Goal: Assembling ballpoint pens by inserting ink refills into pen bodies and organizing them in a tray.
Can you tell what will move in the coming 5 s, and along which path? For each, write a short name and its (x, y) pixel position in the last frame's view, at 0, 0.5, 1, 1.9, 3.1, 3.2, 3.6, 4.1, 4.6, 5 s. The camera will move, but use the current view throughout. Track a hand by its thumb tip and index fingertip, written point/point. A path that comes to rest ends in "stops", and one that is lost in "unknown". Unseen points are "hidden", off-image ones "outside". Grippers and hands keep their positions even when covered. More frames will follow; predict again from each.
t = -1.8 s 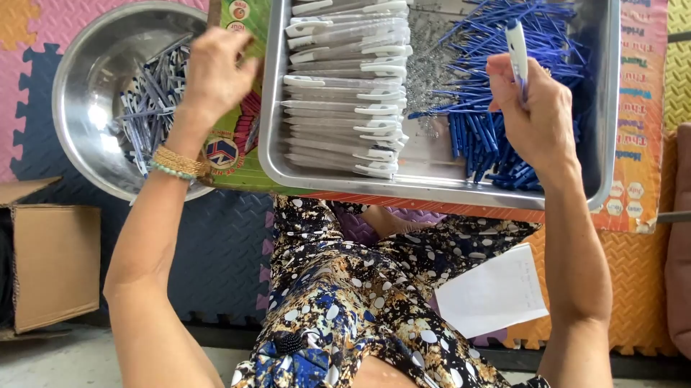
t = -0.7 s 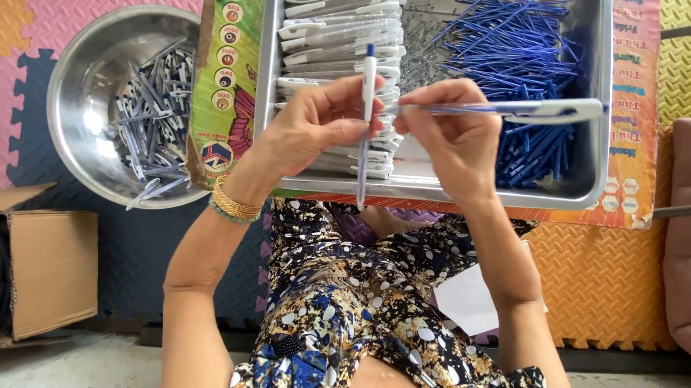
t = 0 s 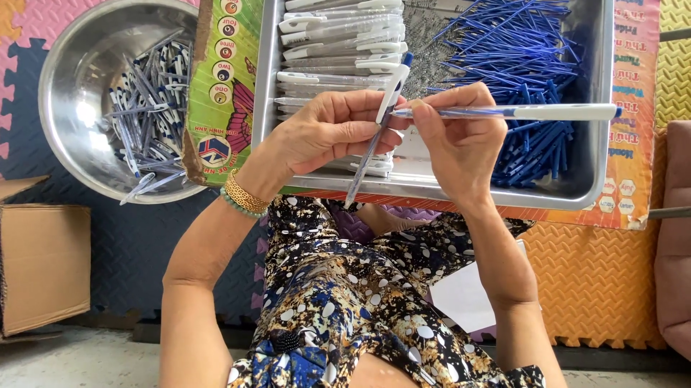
blue and white ballpoint pen: (505, 112) (514, 105) (521, 120) (518, 129) (631, 73) (586, 66) (562, 47) (572, 40) (624, 34) (624, 28)
clear pen with white clip: (379, 129) (391, 133) (396, 132) (399, 134) (386, 167) (385, 159) (394, 131) (390, 18) (340, 69) (339, 70)
blue pen plunger: hidden hidden hidden hidden (577, 86) (567, 99) hidden hidden hidden hidden
blue ink refill: hidden hidden hidden hidden (455, 90) (456, 87) (489, 69) (502, 48) (536, 37) hidden
left hand: (375, 126)/(399, 101) (389, 140)/(409, 101) (393, 135)/(415, 98) (398, 139)/(412, 98) (392, 166)/(430, 107) (397, 156)/(431, 102) (416, 136)/(449, 92) (387, 15)/(394, 13) (320, 69)/(318, 53) (272, 8)/outside
right hand: (419, 108)/(430, 105) (427, 110)/(436, 108) (426, 111)/(437, 111) (425, 114)/(441, 120) (620, 48)/(605, 71) (567, 76)/(579, 81) (533, 36)/(520, 48) (540, 17)/(524, 19) (595, 15)/(583, 26) (593, 21)/outside

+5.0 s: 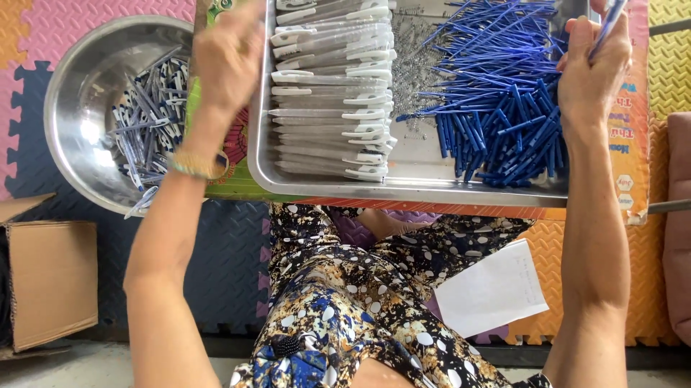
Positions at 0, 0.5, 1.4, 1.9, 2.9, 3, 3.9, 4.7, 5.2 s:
blue and white ballpoint pen: (608, 24) (598, 17) (584, 28) (597, 14) (478, 94) (542, 101) (509, 120) (445, 183) (501, 51)
clear pen with white clip: hidden hidden (237, 146) (215, 114) (369, 154) (365, 147) (390, 127) (385, 133) (395, 144)
left hand: (262, 26)/(264, 1) (254, 3)/outside (243, 146)/(245, 132) (217, 125)/(213, 102) (360, 153)/(376, 134) (357, 147)/(372, 129) (395, 135)/(400, 100) (397, 135)/(395, 103) (400, 156)/(419, 117)
right hand: (577, 19)/outside (558, 32)/(563, 13) (544, 43)/(541, 34) (552, 32)/(544, 25) (450, 109)/(429, 96) (499, 102)/(446, 103) (420, 117)/(436, 113) (394, 133)/(396, 137) (441, 87)/(428, 87)

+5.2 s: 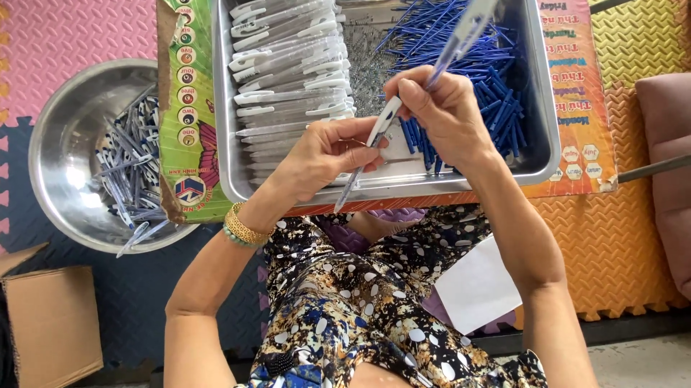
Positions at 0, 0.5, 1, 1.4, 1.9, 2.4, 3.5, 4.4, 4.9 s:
blue and white ballpoint pen: (453, 48) (577, 27) (480, 27) (463, 21) (509, 22) (502, 19) (542, 84) (569, 85) (555, 90)
clear pen with white clip: (368, 151) (359, 179) (358, 140) (333, 57) (323, 42) (268, 75) hidden hidden hidden
bunch of ballpoint pens: hidden hidden hidden hidden hidden hidden hidden (209, 165) (200, 194)
blue ink refill: hidden (406, 97) (421, 81) (411, 57) (439, 40) hidden hidden hidden hidden
left hand: (374, 162)/(388, 121) (365, 173)/(388, 112) (371, 142)/(394, 84) (333, 74)/(333, 75) (343, 33)/(311, 55) (255, 57)/(222, 31) (143, 174)/(138, 171) (237, 186)/(208, 166) (217, 207)/(206, 199)
right hand: (403, 91)/(390, 93) (553, 25)/(545, 45) (446, 38)/(441, 48) (436, 22)/(431, 33) (475, 12)/(465, 22) (494, 44)/(496, 29) (517, 67)/(495, 92) (547, 62)/(530, 91) (531, 68)/(515, 94)

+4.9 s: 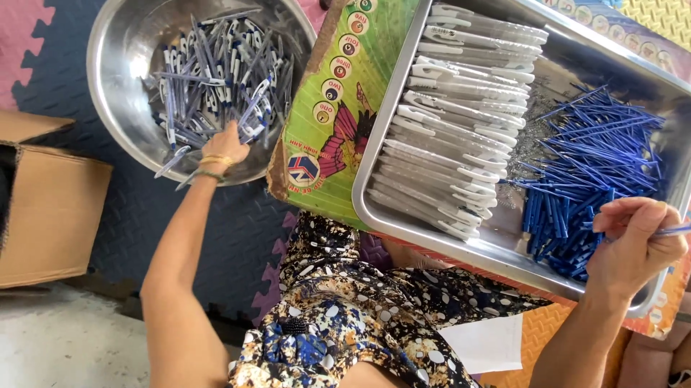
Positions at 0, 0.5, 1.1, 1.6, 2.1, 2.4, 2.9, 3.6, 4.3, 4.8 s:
blue and white ballpoint pen: (667, 231) (663, 237) (668, 247) (670, 243) (681, 257) (657, 272) (615, 251) (550, 273) (658, 261) outside
bunch of ballpoint pens: (240, 127) (198, 99) (334, 84) (341, 83) (371, 104) stops
clear pen with white clip: hidden hidden hidden hidden (292, 75) (437, 117) (484, 194) (480, 189) (482, 194) (462, 204)
left hand: (244, 145)/(235, 130) (204, 143)/(204, 106) (320, 113)/(318, 69) (321, 111)/(329, 92) (307, 68)/(305, 74) (416, 158)/(446, 111) (479, 214)/(500, 173) (490, 204)/(501, 166) (493, 207)/(504, 175) (477, 220)/(502, 202)
right hand: (660, 201)/(621, 210) (657, 208)/(613, 214) (654, 219)/(615, 222) (642, 219)/(607, 223) (669, 236)/(609, 229) (606, 219)/(583, 228) (520, 204)/(552, 209) (496, 197)/(505, 210) (575, 201)/(550, 207) outside

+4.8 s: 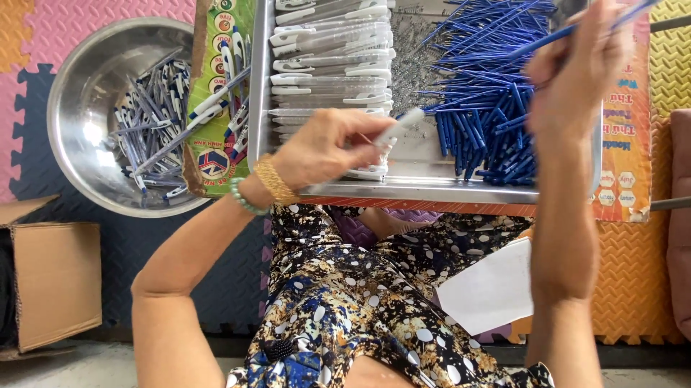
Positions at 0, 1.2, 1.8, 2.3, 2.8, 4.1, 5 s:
blue and white ballpoint pen: (615, 22) (484, 55) (517, 51) (525, 40) (583, 39) (638, 72) (492, 92)
clear pen with white clip: (367, 149) (415, 54) (389, 34) (357, 31) (316, 32) hidden hidden
clear pen with white clip: (186, 134) hidden hidden hidden hidden (176, 106) (192, 58)
blue ink refill: hidden hidden (456, 62) (484, 76) hidden hidden hidden
left hand: (386, 158)/(403, 133) (437, 47)/(422, 58) (381, 18)/(378, 30) (367, 21)/(363, 26) (330, 14)/(332, 2) (210, 88)/(205, 61) (226, 57)/(201, 47)
right hand: (600, 6)/(580, 21) (468, 54)/(442, 76) (481, 74)/(472, 72) (515, 45)/(518, 50) (549, 60)/(545, 59) (603, 54)/(581, 53) (449, 109)/(434, 97)

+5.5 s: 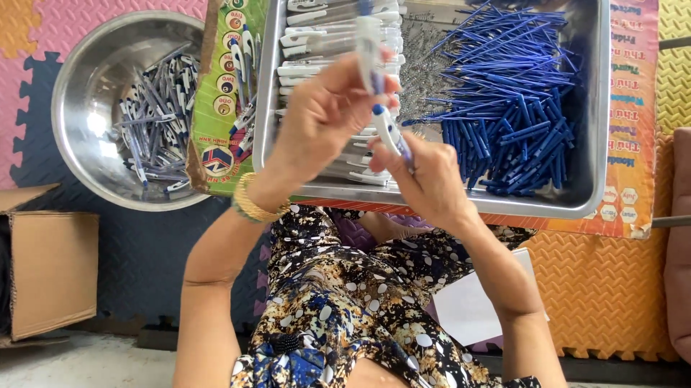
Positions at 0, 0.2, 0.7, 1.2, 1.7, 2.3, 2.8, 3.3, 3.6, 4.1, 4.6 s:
blue and white ballpoint pen: (395, 140) (549, 123) (559, 143) (567, 143) (558, 148) (449, 225) (519, 72) (584, 93) (529, 83) (536, 87) (500, 103)
clear pen with white clip: (370, 54) (394, 100) (427, 126) (439, 132) (435, 136) (425, 136) (416, 148) (380, 134) (415, 87) (429, 45) (397, 32)
left hand: (384, 111)/(389, 60) (397, 127)/(405, 77) (428, 147)/(445, 105) (439, 149)/(459, 111) (436, 147)/(445, 111) (434, 144)/(441, 111) (418, 159)/(446, 130) (390, 132)/(398, 133) (433, 70)/(429, 81) (445, 25)/(430, 42) (391, 46)/(396, 41)
right hand: (380, 151)/(372, 146) (493, 124)/(453, 130) (476, 133)/(478, 122) (483, 134)/(503, 130) (469, 128)/(479, 128) (426, 147)/(425, 157) (468, 98)/(464, 111) (562, 98)/(562, 117) (500, 80)/(473, 75) (502, 86)/(490, 85) (530, 76)/(517, 72)

